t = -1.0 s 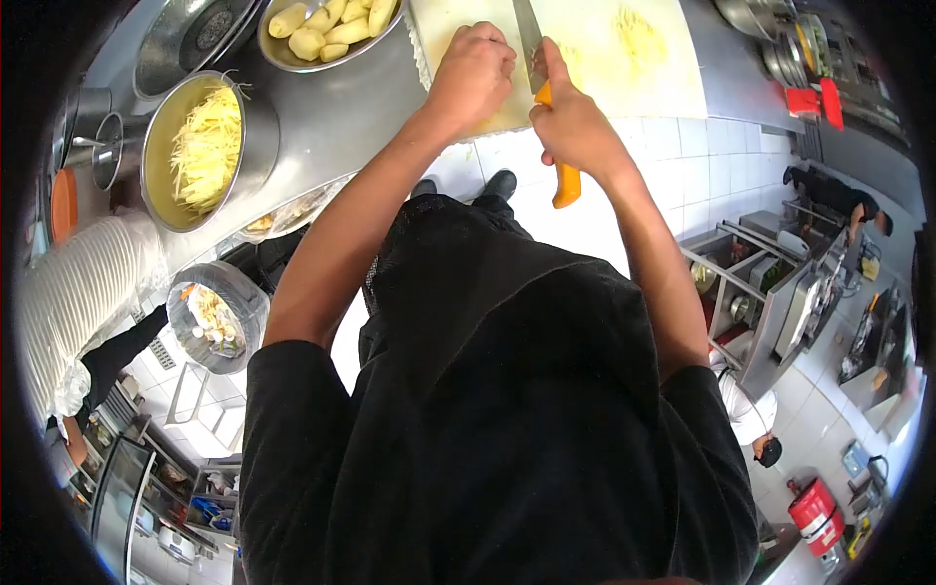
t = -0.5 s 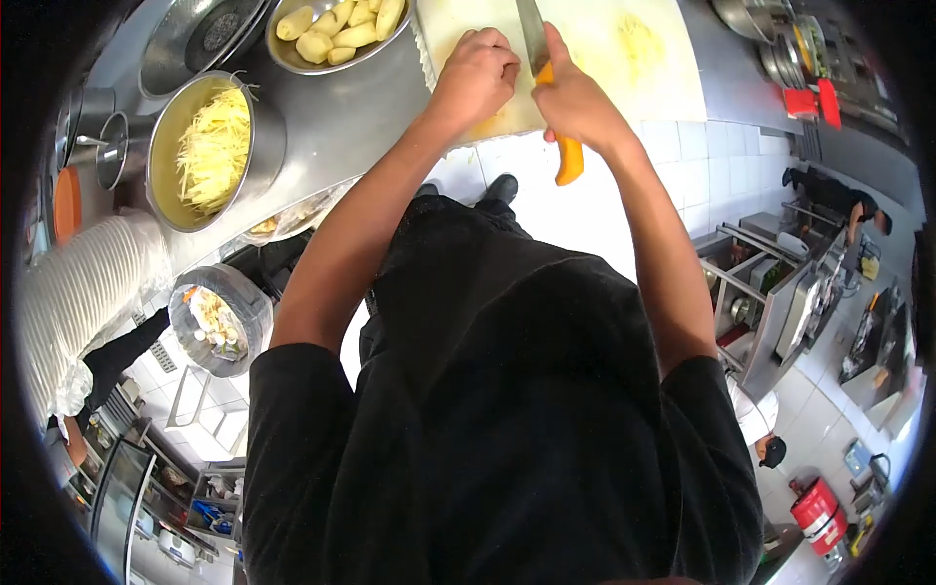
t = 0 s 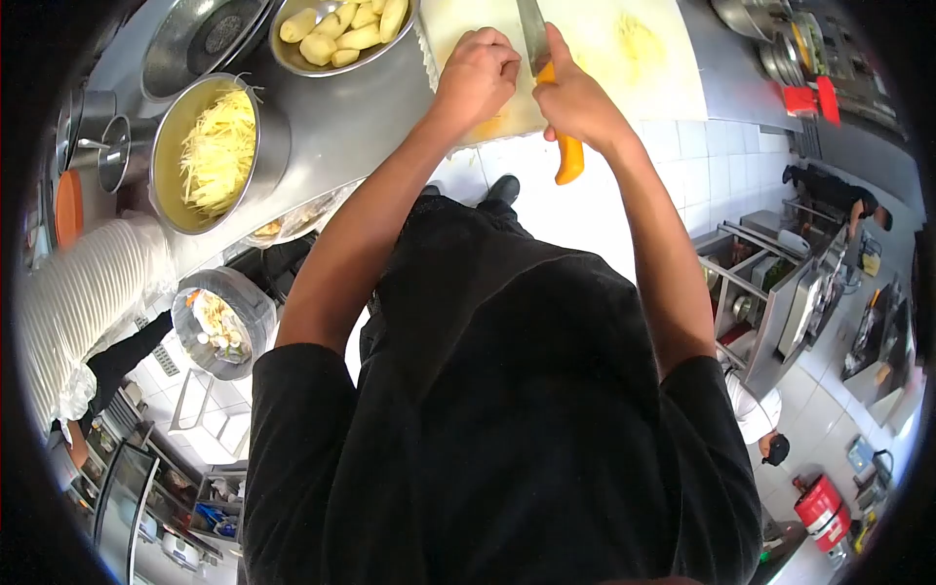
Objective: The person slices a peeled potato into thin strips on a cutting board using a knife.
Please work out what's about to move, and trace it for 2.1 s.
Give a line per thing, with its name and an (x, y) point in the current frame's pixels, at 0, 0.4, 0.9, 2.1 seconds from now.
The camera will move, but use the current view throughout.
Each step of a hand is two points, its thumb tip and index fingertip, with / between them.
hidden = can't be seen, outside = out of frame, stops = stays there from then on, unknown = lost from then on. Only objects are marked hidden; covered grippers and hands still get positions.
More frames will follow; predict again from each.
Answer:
orange-handled chef's knife: (540, 61) (533, 51) (542, 68) (623, 49)
bunch of cut potato strips: (577, 66) (577, 66) (577, 66) (671, 62)
left hand: (514, 65)/(515, 59) (513, 65)/(513, 62) (515, 68)/(515, 63) (592, 88)/(584, 75)
right hand: (546, 93)/(553, 37) (537, 82)/(548, 30) (545, 98)/(553, 43) (654, 123)/(671, 100)

